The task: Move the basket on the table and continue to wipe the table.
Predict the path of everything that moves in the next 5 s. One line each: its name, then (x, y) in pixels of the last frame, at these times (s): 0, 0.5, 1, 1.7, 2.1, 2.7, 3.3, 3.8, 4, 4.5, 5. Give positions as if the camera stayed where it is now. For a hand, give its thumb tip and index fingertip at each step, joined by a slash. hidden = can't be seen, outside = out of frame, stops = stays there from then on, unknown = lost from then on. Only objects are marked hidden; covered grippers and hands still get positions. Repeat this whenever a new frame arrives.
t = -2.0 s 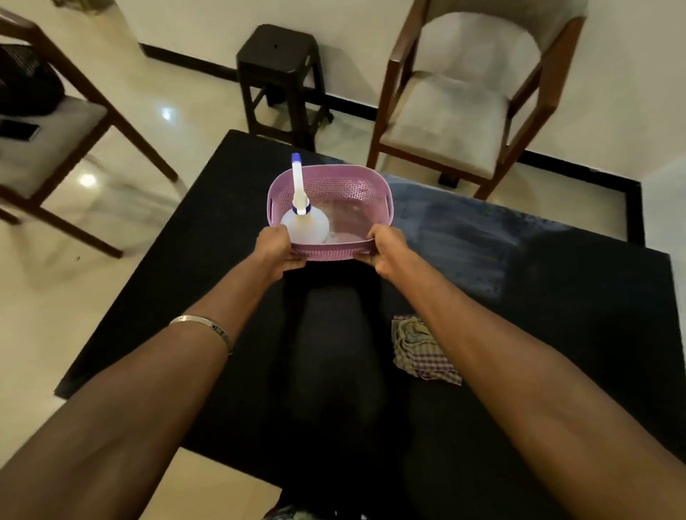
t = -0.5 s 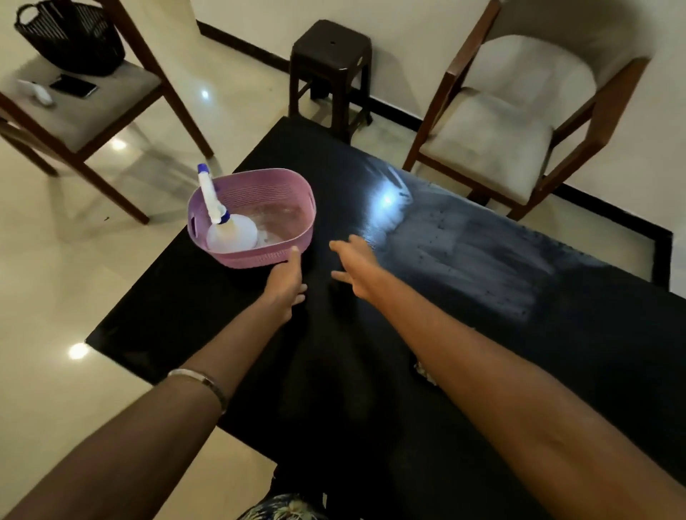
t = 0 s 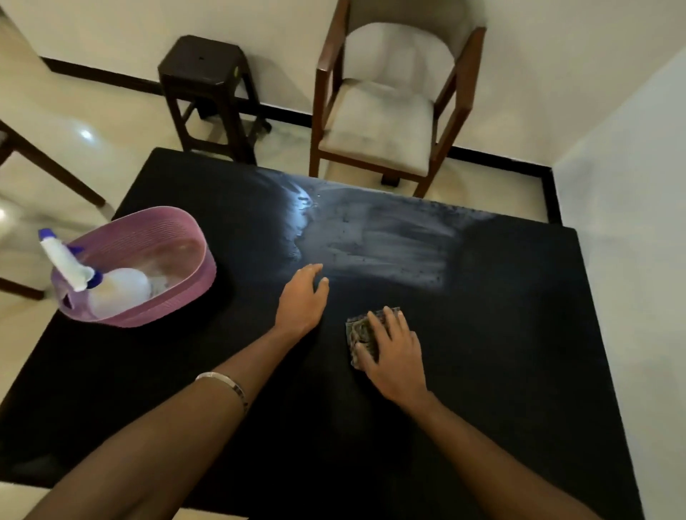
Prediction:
checkered cloth rag: (375, 337) (383, 327) (453, 245) (432, 248) (437, 213) (468, 217) (420, 215) (492, 225) (401, 204) (264, 180) (388, 209)
left hand: (324, 279)/(318, 264) (324, 284)/(331, 261) (318, 245)/(314, 223) (339, 229)/(329, 210) (327, 218)/(318, 200) (341, 220)/(334, 203) (352, 221)/(342, 203) (320, 195)/(308, 181) (306, 181)/(293, 169) (271, 161)/(261, 157) (295, 179)/(283, 168)
right hand: (360, 343)/(372, 313) (362, 338)/(366, 307) (431, 234)/(450, 227) (411, 250)/(424, 231) (412, 202)/(432, 195) (448, 212)/(463, 203) (401, 214)/(410, 196) (467, 213)/(491, 213) (377, 195)/(396, 185) (249, 194)/(254, 163) (365, 207)/(382, 190)

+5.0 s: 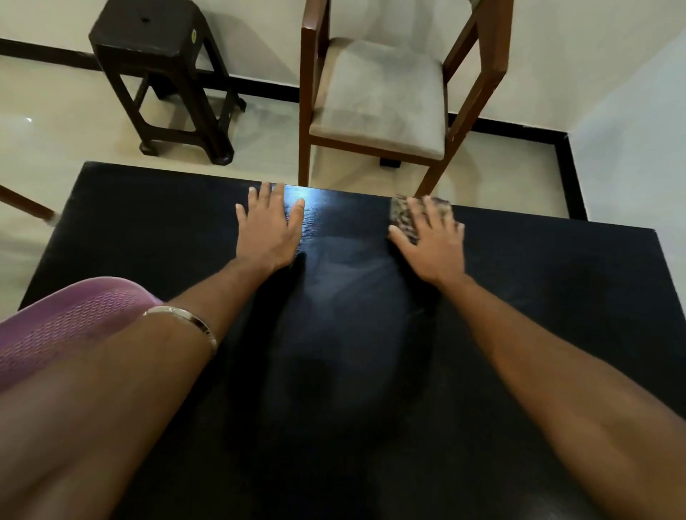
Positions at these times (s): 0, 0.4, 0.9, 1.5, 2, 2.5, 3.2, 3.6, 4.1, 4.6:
checkered cloth rag: (421, 223) (379, 263) (495, 301) (299, 333) (484, 268) (301, 283) (577, 353) (356, 463) (587, 482) outside
left hand: (297, 200)/(276, 181) (312, 229)/(292, 203) (323, 254)/(304, 224) (293, 263)/(272, 233) (277, 262)/(256, 233) (287, 259)/(264, 229) (339, 306)/(310, 266) (354, 377)/(319, 328) (381, 463)/(337, 409) (364, 502)/(317, 444)
right hand: (395, 228)/(414, 200) (340, 272)/(364, 240) (469, 309)/(488, 280) (245, 367)/(259, 317) (450, 262)/(480, 246) (259, 328)/(265, 271) (535, 334)/(570, 329) (309, 516)/(314, 443) (546, 493)/(572, 445) outside/(363, 496)

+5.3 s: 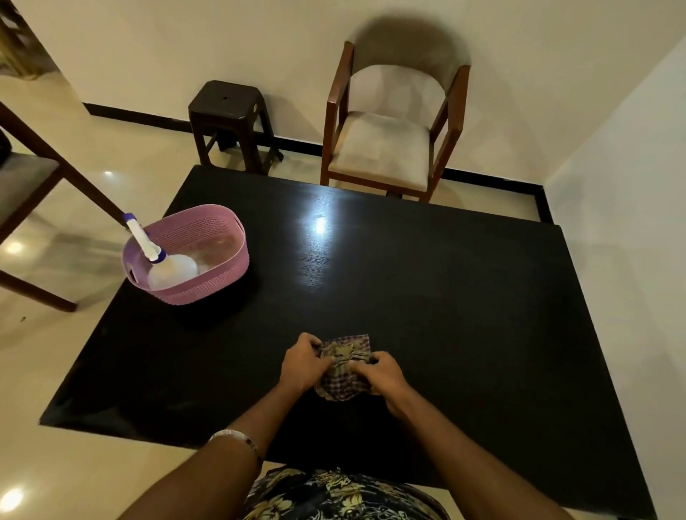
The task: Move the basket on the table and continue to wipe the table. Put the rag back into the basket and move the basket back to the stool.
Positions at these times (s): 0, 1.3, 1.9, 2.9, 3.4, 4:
checkered cloth rag: (343, 367) (311, 358) (234, 247) (194, 232) (196, 242) (187, 247)
left hand: (335, 358)/(319, 345) (292, 360)/(296, 353) (224, 261)/(223, 251) (191, 237)/(186, 235) (197, 236)/(203, 242) (198, 266)/(198, 256)
right hand: (349, 363)/(361, 361) (320, 347)/(321, 337) (250, 232)/(249, 232) (213, 236)/(217, 236) (214, 238)/(216, 240) (230, 249)/(227, 246)

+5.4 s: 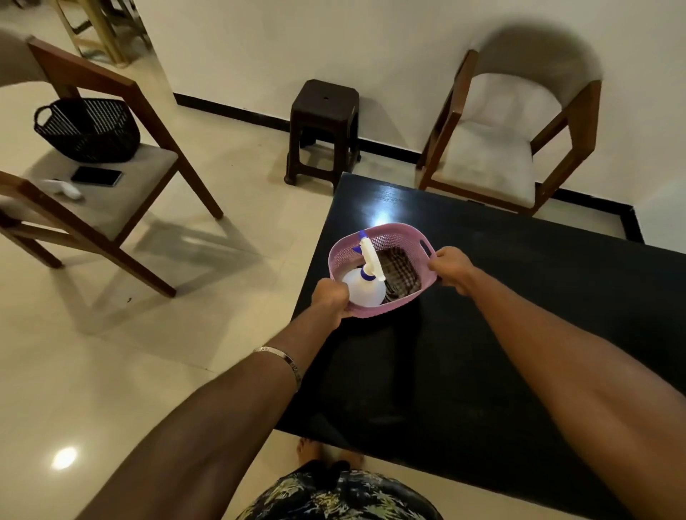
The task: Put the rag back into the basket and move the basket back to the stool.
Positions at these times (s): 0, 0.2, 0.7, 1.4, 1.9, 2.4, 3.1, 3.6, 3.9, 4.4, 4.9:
pink plastic basket: (382, 269) (385, 274) (375, 271) (257, 234) (205, 188) (247, 105) (299, 41) (322, 44) (326, 62) (326, 75) (325, 75)
checkered cloth rag: (398, 272) (398, 279) (392, 278) (265, 241) (211, 191) (254, 105) (305, 38) (328, 42) (332, 60) (331, 72) (330, 73)
left hand: (348, 290)/(342, 286) (346, 281)/(338, 281) (338, 269)/(328, 272) (206, 232)/(204, 234) (156, 178)/(157, 186) (208, 105)/(206, 107) (274, 33)/(273, 36) (301, 43)/(299, 47) (308, 60)/(306, 66) (306, 74)/(304, 79) (303, 74)/(303, 77)
right hand: (430, 268)/(426, 270) (436, 277)/(436, 282) (430, 278)/(429, 284) (302, 240)/(305, 249) (244, 189)/(246, 199) (279, 103)/(283, 112) (328, 44)/(328, 52) (346, 50)/(346, 49) (348, 68)/(348, 64) (345, 80)/(346, 75) (342, 78)/(343, 77)

